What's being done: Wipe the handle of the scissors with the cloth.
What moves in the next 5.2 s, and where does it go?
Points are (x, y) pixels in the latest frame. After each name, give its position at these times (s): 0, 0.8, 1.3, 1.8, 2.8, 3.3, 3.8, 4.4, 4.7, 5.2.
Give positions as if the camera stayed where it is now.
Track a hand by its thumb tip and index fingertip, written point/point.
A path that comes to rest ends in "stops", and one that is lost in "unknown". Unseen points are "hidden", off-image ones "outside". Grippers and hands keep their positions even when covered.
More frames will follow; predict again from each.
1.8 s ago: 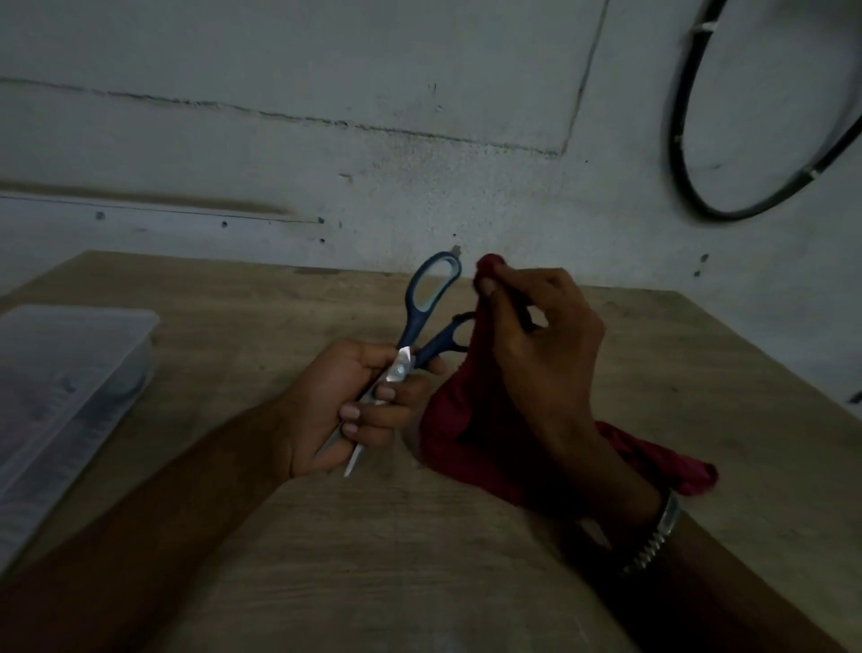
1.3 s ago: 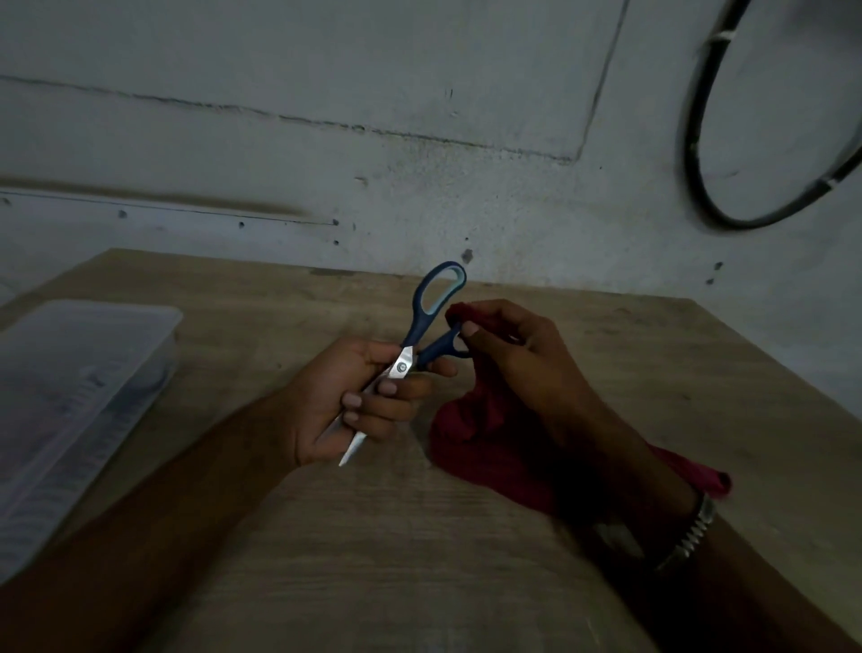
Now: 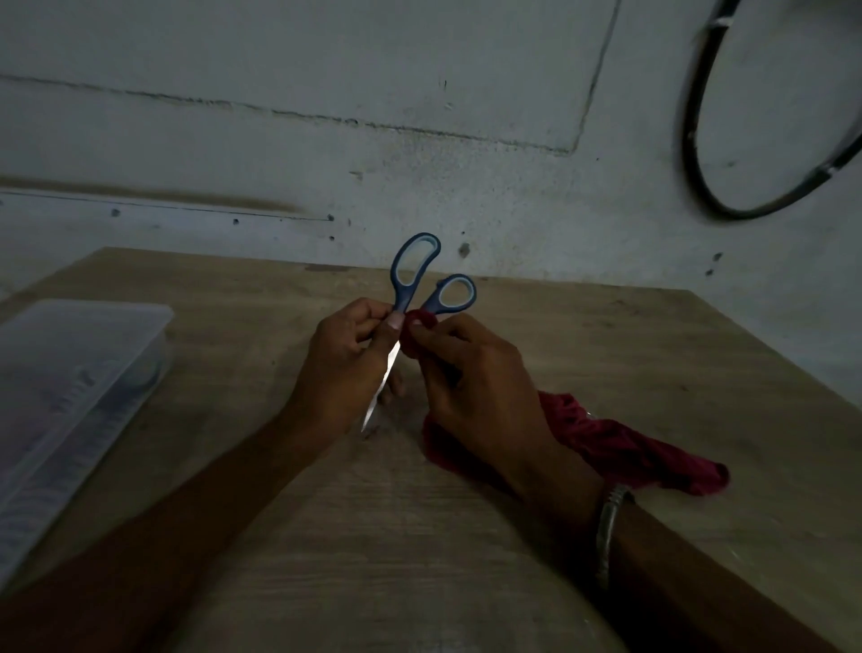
blue-handled scissors: (400, 323) (411, 330) (421, 341) (425, 345) (408, 346) (416, 375) (411, 353) (407, 368) (419, 374) (412, 380)
dark red cloth: (552, 431) (516, 443) (519, 444) (516, 444) (497, 431) (500, 448) (534, 438) (507, 447) (503, 445) (490, 439)
left hand: (397, 315)/(406, 320) (405, 316)/(414, 326) (415, 324)/(424, 331) (420, 331)/(430, 340) (399, 341)/(423, 344) (421, 380)/(421, 391) (408, 362)/(411, 374) (407, 368)/(411, 390) (426, 381)/(432, 401) (412, 374)/(417, 394)
right hand: (420, 356)/(405, 323) (469, 318)/(464, 286) (474, 303)/(474, 279) (481, 307)/(479, 293) (483, 288)/(475, 276) (463, 308)/(457, 274) (417, 338)/(412, 321) (447, 320)/(441, 301) (466, 301)/(457, 273) (459, 311)/(457, 300)

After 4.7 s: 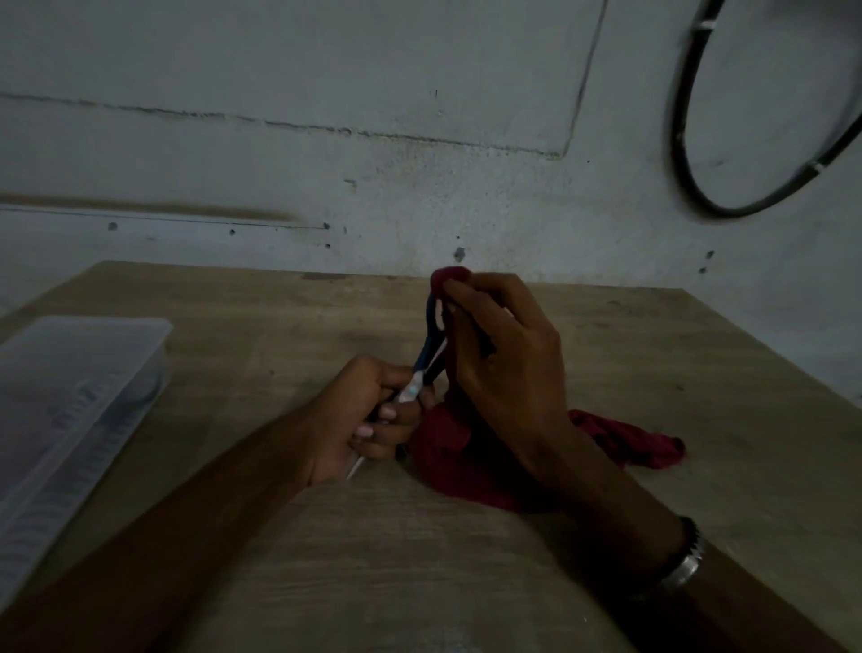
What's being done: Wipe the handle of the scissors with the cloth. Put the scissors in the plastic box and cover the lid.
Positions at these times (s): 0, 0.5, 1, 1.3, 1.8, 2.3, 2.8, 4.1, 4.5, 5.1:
blue-handled scissors: (415, 381) (409, 387) (408, 394) (398, 373) (400, 352) (449, 400) (469, 424) (471, 495) stops
dark red cloth: (498, 448) (487, 442) (484, 446) (533, 442) (553, 437) (627, 465) (756, 490) stops
clear plastic lid: (59, 399) (59, 399) (59, 399) (59, 399) (59, 399) (59, 399) (59, 399) (59, 399) (59, 399) (11, 441)
clear plastic box: (67, 447) (67, 447) (67, 447) (67, 447) (67, 447) (67, 447) (67, 447) (67, 447) (67, 447) (1, 477)
left hand: (423, 387)/(429, 406) (409, 380)/(415, 400) (412, 373)/(414, 395) (400, 361)/(407, 379) (390, 345)/(413, 364) (452, 389)/(454, 402) (469, 423)/(474, 418) outside outside outside
right hand: (460, 307)/(451, 280) (454, 317)/(452, 306) (449, 312)/(450, 287) (420, 342)/(429, 298) (577, 344)/(556, 313) (575, 444)/(599, 399) (593, 432)/(620, 338) (337, 505)/(385, 492) outside outside

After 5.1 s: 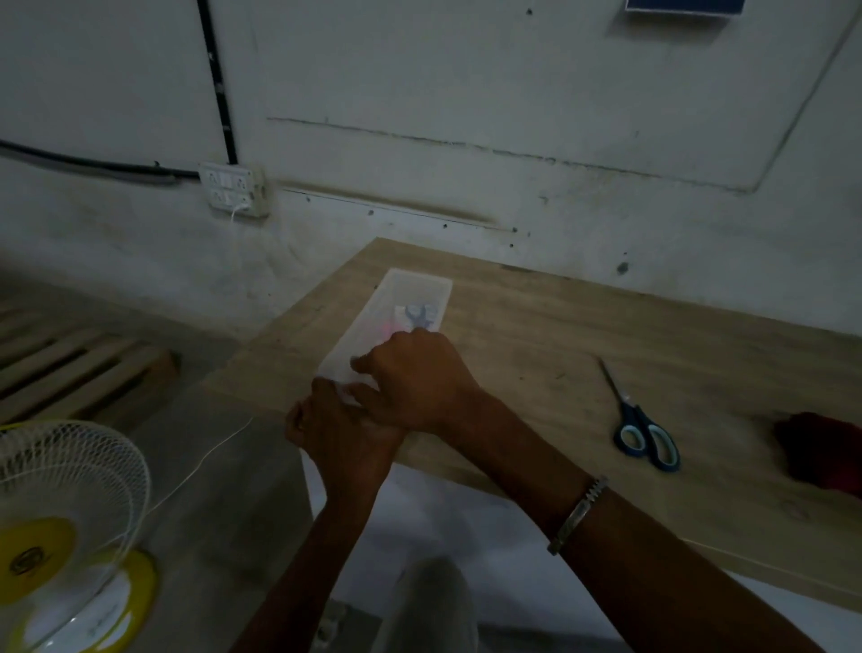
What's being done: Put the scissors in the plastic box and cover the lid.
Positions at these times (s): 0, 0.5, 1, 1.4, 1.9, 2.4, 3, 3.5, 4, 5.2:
blue-handled scissors: (632, 415) (632, 415) (632, 415) (646, 418) (461, 301) (400, 341) (394, 352) stops
clear plastic lid: (391, 326) (513, 326) (500, 387) (500, 387) (500, 387) (500, 387) (498, 380) (533, 229) (413, 313) (397, 330)
left hand: (378, 385)/(346, 388) (422, 399)/(315, 357) (456, 440)/(372, 410) (437, 384)/(394, 348) (432, 386)/(344, 330) (427, 387)/(332, 335) (514, 378)/(470, 349) (503, 236)/(473, 217) (388, 282)/(388, 287) (362, 338)/(356, 311)
right hand: (343, 380)/(358, 354) (534, 338)/(565, 290) (589, 409)/(598, 422) (620, 434)/(655, 440) (460, 298)/(461, 304) (392, 329)/(409, 315) (517, 378)/(530, 367) (581, 261)/(592, 232) (469, 319)/(462, 312) (394, 350)/(412, 327)

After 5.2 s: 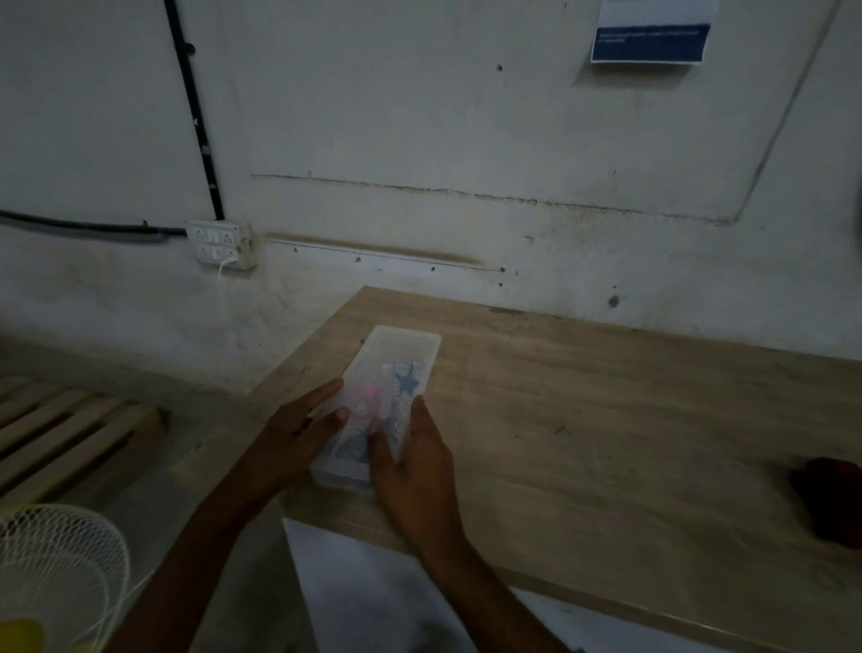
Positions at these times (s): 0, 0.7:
clear plastic lid: (382, 394) (348, 355)
clear plastic box: (380, 415) (347, 379)
left hand: (344, 410)/(338, 378) (310, 369)/(306, 359)
right hand: (378, 423)/(396, 394) (338, 393)/(368, 365)

